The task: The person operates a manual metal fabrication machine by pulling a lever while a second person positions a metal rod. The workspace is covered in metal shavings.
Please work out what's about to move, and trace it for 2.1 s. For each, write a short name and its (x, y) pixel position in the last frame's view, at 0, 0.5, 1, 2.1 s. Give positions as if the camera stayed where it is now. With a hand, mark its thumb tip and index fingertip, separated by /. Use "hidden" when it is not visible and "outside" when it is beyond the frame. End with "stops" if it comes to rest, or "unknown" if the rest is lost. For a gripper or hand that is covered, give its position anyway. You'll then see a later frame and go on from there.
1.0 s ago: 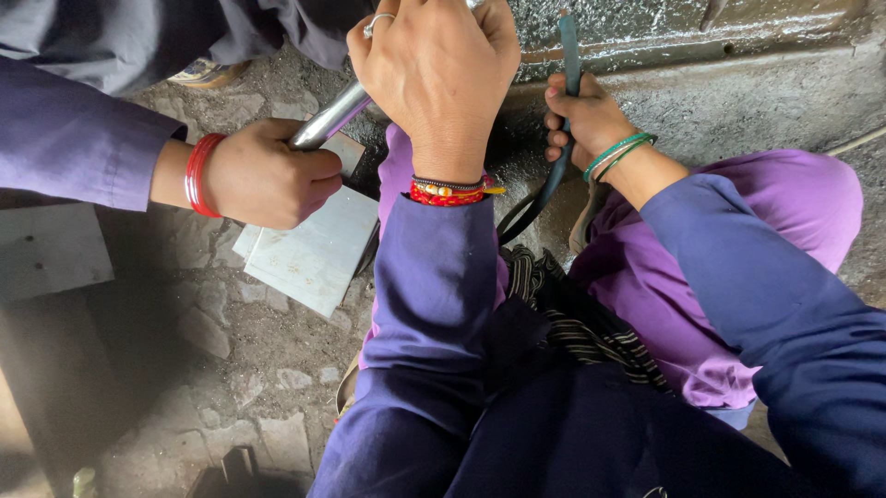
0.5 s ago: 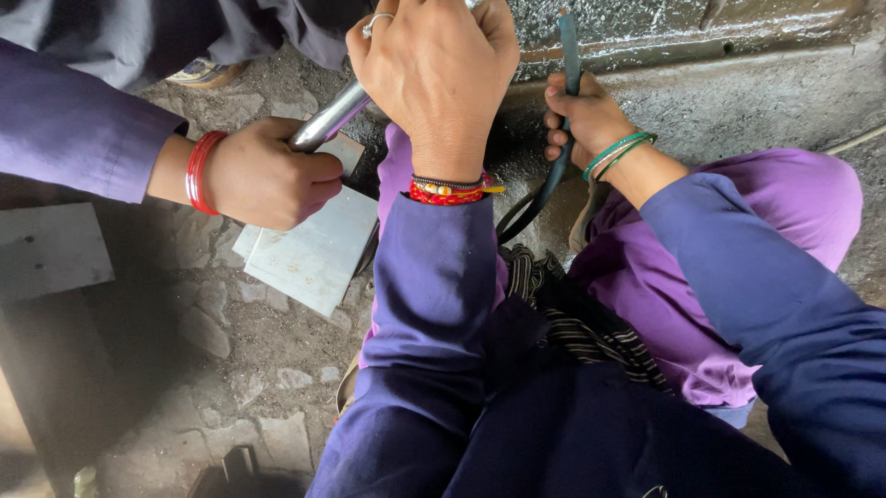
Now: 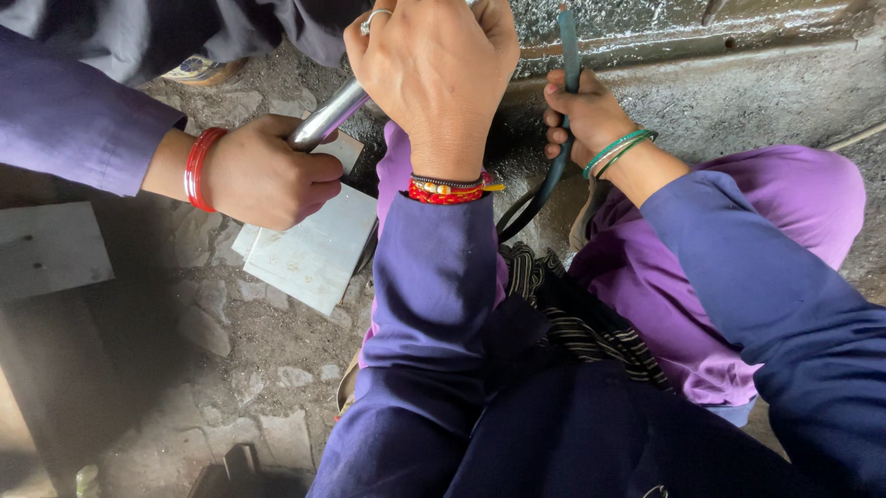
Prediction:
metal machine lever: (345, 101) outside outside outside
dark green rubber hose: (568, 134) (564, 139) (546, 130) (551, 122)
left hand: outside/(456, 17) (454, 30)/(448, 11) (413, 43)/(407, 13) (433, 28)/(426, 3)
right hand: (547, 92)/(550, 78) (546, 84)/(554, 77) (534, 77)/(538, 74) (536, 74)/(541, 67)

